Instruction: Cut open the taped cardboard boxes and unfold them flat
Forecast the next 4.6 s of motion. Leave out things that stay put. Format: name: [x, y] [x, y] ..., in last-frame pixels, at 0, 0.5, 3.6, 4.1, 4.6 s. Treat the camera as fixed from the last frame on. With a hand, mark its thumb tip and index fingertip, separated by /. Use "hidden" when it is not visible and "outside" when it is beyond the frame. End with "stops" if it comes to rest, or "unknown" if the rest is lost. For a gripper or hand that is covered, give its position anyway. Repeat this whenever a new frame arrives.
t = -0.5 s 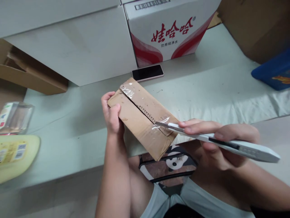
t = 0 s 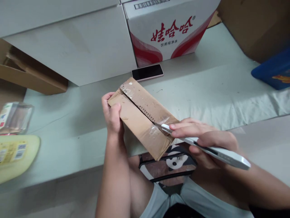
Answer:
small brown cardboard box: [144, 118] [144, 118] [128, 119] [142, 104] [140, 99]
white utility knife: [204, 147] [204, 152] [185, 111] stops
left hand: [119, 101]/[113, 96] [119, 100]/[113, 97] [93, 106]/[94, 111] unknown
right hand: [184, 149]/[193, 157] [184, 154]/[193, 159] [171, 121]/[157, 114] [168, 120]/[166, 107] [169, 116]/[178, 93]

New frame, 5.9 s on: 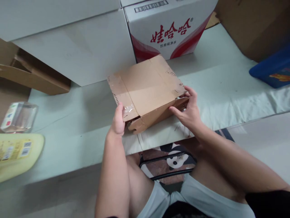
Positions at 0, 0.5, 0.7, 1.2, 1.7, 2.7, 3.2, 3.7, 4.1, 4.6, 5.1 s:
small brown cardboard box: [147, 94] [150, 97] [147, 108] [131, 94] [129, 100] hidden hidden hidden hidden hidden hidden
small brown cardboard box: [38, 74] [38, 74] [38, 74] [38, 74] [38, 74] [38, 74] [38, 74] [38, 70] [45, 82] [142, 105] [144, 99]
left hand: [121, 101]/[132, 101] [116, 98]/[118, 100] unknown
right hand: [168, 108]/[182, 87] [188, 96]/[185, 91] [190, 98]/[185, 94] [187, 95]/[191, 85] [172, 109]/[173, 113] [201, 60]/[202, 65] [149, 99]/[148, 100] [39, 95]/[29, 92] [35, 101]/[24, 98] [155, 110]/[158, 106] [170, 104]/[182, 77]

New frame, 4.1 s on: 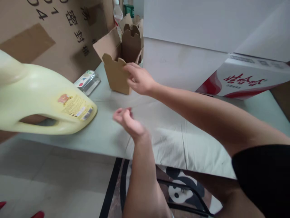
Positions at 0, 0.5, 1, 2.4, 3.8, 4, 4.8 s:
white utility knife: hidden hidden hidden hidden [235, 143] [250, 145] outside
small brown cardboard box: [119, 64] [197, 121] [195, 116] [194, 131] [174, 128] [166, 117] [193, 108]
left hand: [126, 112]/[123, 111] [171, 108]/[184, 109] unknown
right hand: [130, 78]/[123, 72] [244, 135]/[241, 132] [257, 136]/[264, 118] [280, 163]/[271, 153] [238, 150]/[232, 144] [243, 151]/[246, 154] outside

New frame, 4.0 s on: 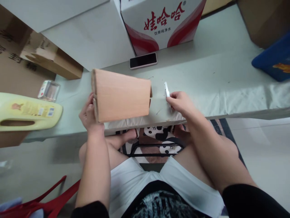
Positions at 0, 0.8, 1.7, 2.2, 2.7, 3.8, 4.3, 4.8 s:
white utility knife: [168, 94] [174, 95] [231, 70] [198, 92] [201, 97] [176, 96] [173, 95] [173, 95]
small brown cardboard box: [121, 96] [127, 78] [146, 91] [144, 91] [145, 91] [142, 101] [132, 104] [129, 101]
left hand: [88, 102]/[93, 96] [113, 102]/[130, 97] [145, 93]/[152, 86] [143, 95]/[149, 92] [144, 96]/[149, 93] [127, 96]/[128, 104] [105, 105]/[108, 108] [103, 111]/[102, 109]
right hand: [167, 102]/[168, 103] [162, 103]/[164, 110] [214, 69]/[193, 83] [171, 87]/[168, 94] [170, 92]/[166, 99] [179, 97]/[172, 92] [161, 113]/[156, 106] [157, 114]/[146, 93]

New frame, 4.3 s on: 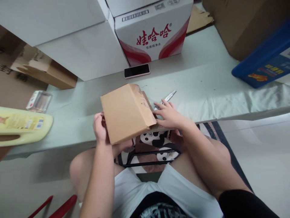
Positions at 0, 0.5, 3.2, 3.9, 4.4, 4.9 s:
small brown cardboard box: [127, 113] [123, 110] [251, 46] hidden hidden hidden
left hand: [99, 115]/[103, 118] [97, 122]/[97, 119] [90, 97]/[96, 97] [76, 96]/[85, 97] [48, 112]/[53, 111] [42, 118]/[47, 118]
right hand: [156, 120]/[151, 114] [151, 123]/[140, 102] [248, 84]/[261, 84] [158, 90]/[159, 91] [90, 96]/[88, 95] [50, 90]/[43, 83]

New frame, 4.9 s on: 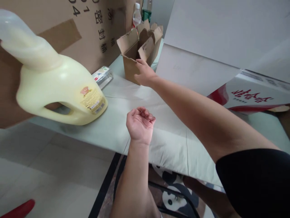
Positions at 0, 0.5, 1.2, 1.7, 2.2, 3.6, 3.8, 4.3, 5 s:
white utility knife: [236, 157] [236, 157] [236, 157] [236, 157] [236, 157] [242, 153] [232, 147] outside outside
small brown cardboard box: [136, 56] [167, 118] [214, 133] [216, 143] [204, 118] [191, 136] [191, 136] [190, 136] [190, 140]
left hand: [135, 108]/[141, 112] [123, 114]/[128, 114] [209, 117]/[204, 117] [207, 123]/[210, 119] [185, 113]/[182, 111] [198, 122]/[195, 114] [202, 122]/[196, 114] [199, 120]/[193, 112] [204, 121]/[194, 118]
right hand: [136, 77]/[131, 66] [216, 149]/[206, 154] [255, 158]/[281, 148] [277, 174]/[265, 156] [253, 173]/[235, 145] [235, 154]/[232, 156] [233, 154]/[232, 155] outside outside

